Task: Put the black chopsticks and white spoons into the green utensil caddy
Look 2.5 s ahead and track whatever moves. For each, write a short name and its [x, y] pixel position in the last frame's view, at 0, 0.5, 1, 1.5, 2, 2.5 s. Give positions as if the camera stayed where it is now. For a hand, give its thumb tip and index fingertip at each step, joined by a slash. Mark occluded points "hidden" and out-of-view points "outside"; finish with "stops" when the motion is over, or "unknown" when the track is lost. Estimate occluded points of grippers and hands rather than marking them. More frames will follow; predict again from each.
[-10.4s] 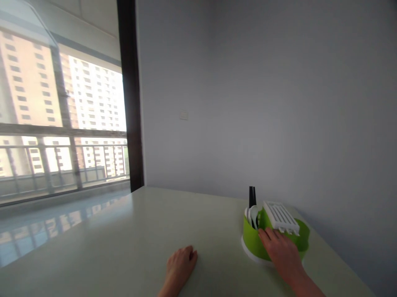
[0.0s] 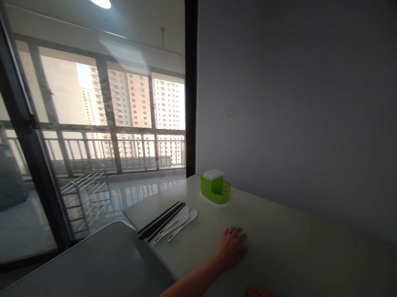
left hand: [247, 250]/[248, 236] [183, 229]/[180, 216] [197, 243]/[202, 238] [267, 285]/[268, 268] [245, 273]/[246, 256] [169, 222]/[164, 212]

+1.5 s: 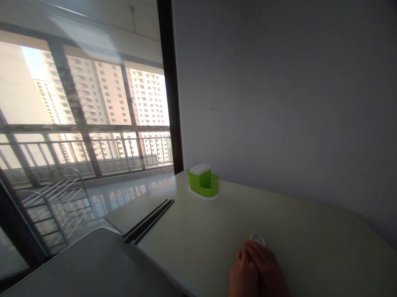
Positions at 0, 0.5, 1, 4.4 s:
green utensil caddy: [203, 182] [203, 182] [203, 182] [269, 215]
left hand: [253, 264]/[254, 249] [234, 257]/[234, 242] [157, 221]/[151, 212] [285, 243]/[281, 240]
right hand: [254, 263]/[245, 246] [259, 263]/[249, 257] [250, 266]/[248, 265] unknown

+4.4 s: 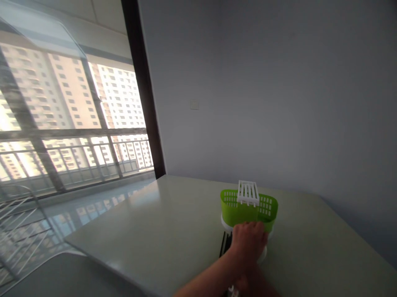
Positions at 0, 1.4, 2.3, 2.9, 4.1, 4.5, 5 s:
pair of black chopsticks: hidden hidden [210, 175] [236, 188] stops

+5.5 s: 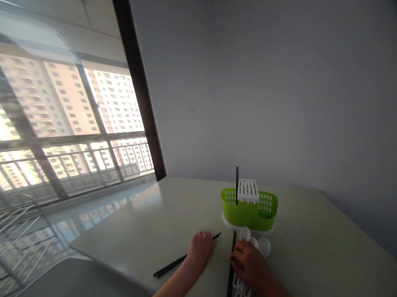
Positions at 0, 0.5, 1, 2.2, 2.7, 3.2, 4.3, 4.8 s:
pair of black chopsticks: [187, 257] [198, 214] [198, 216] [234, 187] stops
pair of black chopsticks: [231, 266] [231, 266] [231, 266] [231, 266] [228, 263] hidden [231, 232] [234, 233]
left hand: [204, 241]/[208, 241] [199, 206]/[201, 202] [198, 208]/[200, 207] [232, 183]/[233, 177] [227, 248]/[222, 246] unknown

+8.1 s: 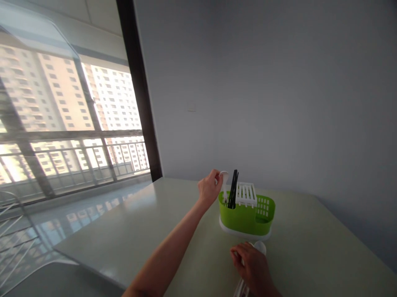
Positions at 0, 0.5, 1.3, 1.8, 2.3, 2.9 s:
white plastic spoon: [225, 186] [226, 194] [226, 194] [226, 194] [226, 194] hidden
white plastic spoon: [240, 285] [240, 285] [244, 270] [234, 239] [226, 219] [226, 193]
left hand: [220, 176]/[219, 177] [224, 189]/[222, 189] [246, 247]/[245, 247] [226, 223]/[225, 225] [215, 210]/[214, 210] [222, 185]/[220, 186]
right hand: [234, 253]/[232, 256] [234, 254]/[230, 254] [257, 234]/[254, 231] [237, 245]/[237, 240] [234, 252]/[234, 237] [241, 244]/[242, 229]

